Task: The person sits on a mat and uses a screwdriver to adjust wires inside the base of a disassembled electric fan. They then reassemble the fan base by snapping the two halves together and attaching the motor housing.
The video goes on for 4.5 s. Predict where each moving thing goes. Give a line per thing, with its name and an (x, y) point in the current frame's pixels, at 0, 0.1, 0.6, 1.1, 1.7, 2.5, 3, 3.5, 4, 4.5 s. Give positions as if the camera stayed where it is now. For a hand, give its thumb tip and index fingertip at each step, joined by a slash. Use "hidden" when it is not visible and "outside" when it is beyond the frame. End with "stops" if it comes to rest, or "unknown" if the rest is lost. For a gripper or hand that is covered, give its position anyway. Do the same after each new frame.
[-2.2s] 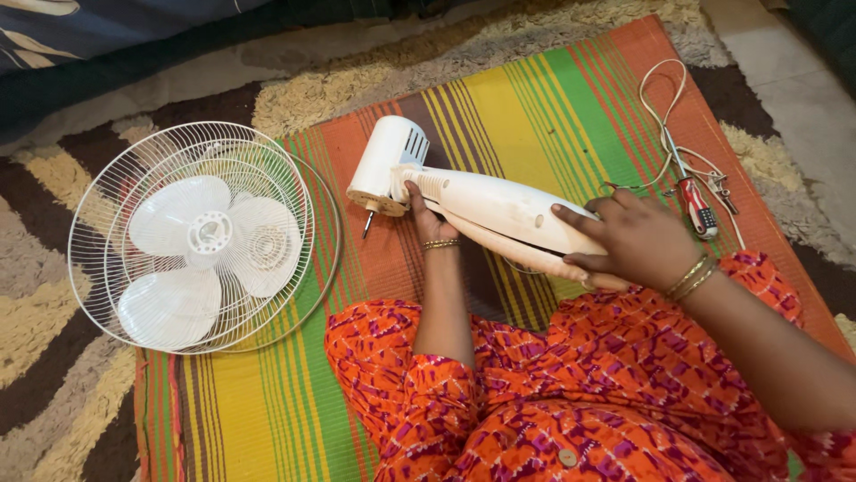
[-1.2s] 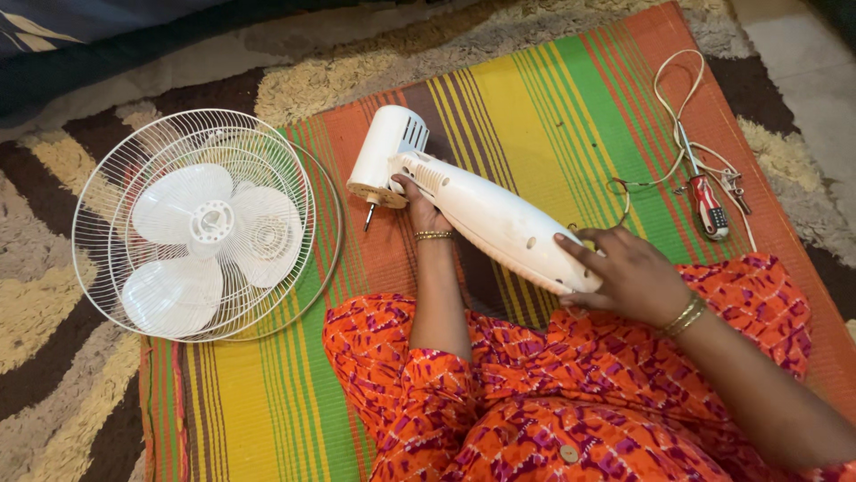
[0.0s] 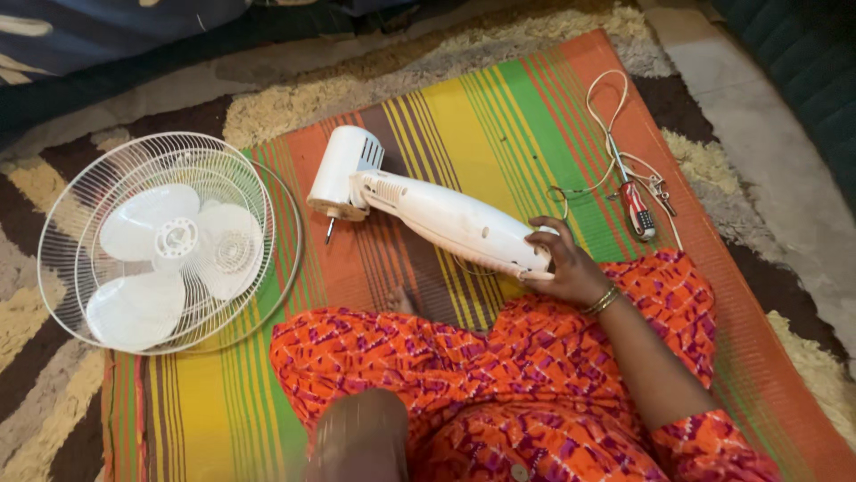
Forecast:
white fan body with motor housing: (435, 214) (437, 213) (438, 204) (438, 219) (436, 225) (432, 222) (428, 227) (421, 226) (421, 222) (422, 217)
left hand: (375, 210)/(381, 199) (407, 213)/(395, 197) (493, 227)/(443, 185) (473, 255)/(493, 243) (473, 251)/(494, 234) (448, 257)/(476, 237) (437, 250)/(468, 229) (431, 253)/(468, 230) (440, 251)/(472, 224) (426, 244)/(465, 219)
right hand: (525, 284)/(530, 238) (528, 283)/(532, 238) (535, 279)/(535, 238) (533, 285)/(537, 236) (526, 294)/(534, 253) (524, 261)/(535, 229) (521, 279)/(539, 241) (519, 296)/(513, 240) (514, 295)/(524, 229) (518, 294)/(520, 243)

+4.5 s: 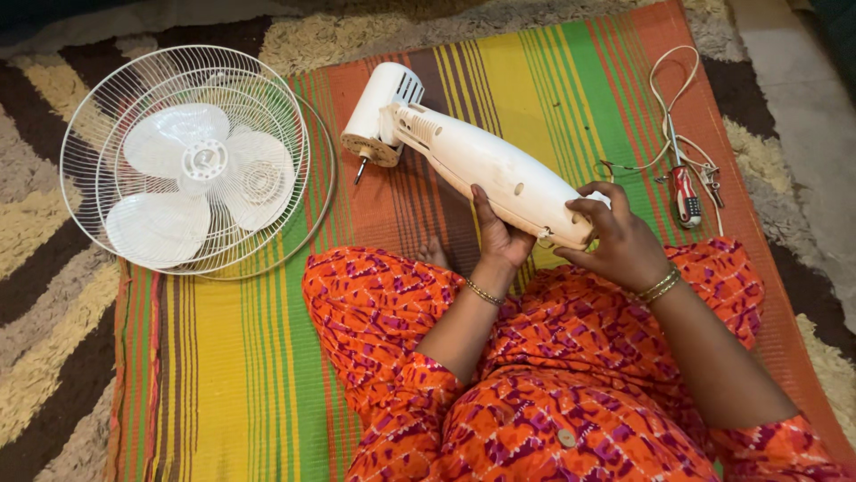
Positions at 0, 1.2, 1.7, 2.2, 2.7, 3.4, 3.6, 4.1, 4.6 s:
white fan body with motor housing: (472, 162) (472, 152) (470, 145) (481, 150) (470, 153) (454, 151) (449, 154) (453, 161) (461, 163)
left hand: (472, 191)/(511, 173) (467, 189)/(507, 166) (461, 184)/(505, 162) (477, 178)/(521, 166) (470, 180)/(511, 178) (447, 172)/(490, 172) (429, 169)/(475, 166) (423, 172)/(458, 163) (454, 159)/(470, 149)
right hand: (561, 255)/(575, 201) (570, 193)/(598, 157) (554, 193)/(536, 143) (597, 204)/(565, 153) (598, 165)/(568, 120) (580, 148)/(547, 98) (576, 137)/(538, 88) (553, 165)/(520, 116) (544, 194)/(521, 141)

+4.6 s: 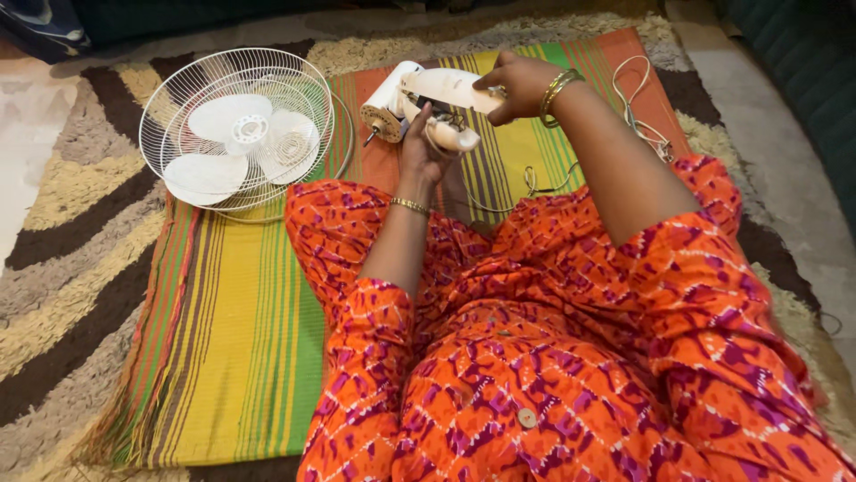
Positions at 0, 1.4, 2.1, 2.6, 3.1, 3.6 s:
white fan body with motor housing: (431, 107) (419, 106) (416, 107) (414, 97) (434, 89) (461, 99)
left hand: (426, 106)/(442, 105) (438, 116)/(428, 109) (415, 118)/(439, 115) (410, 105)/(435, 106) (440, 103)/(466, 117) (396, 146)/(395, 100)
right hand: (493, 126)/(476, 87) (479, 126)/(462, 103) (472, 142)/(461, 120) (474, 147)/(478, 75) (480, 122)/(505, 71) (531, 96)/(543, 59)

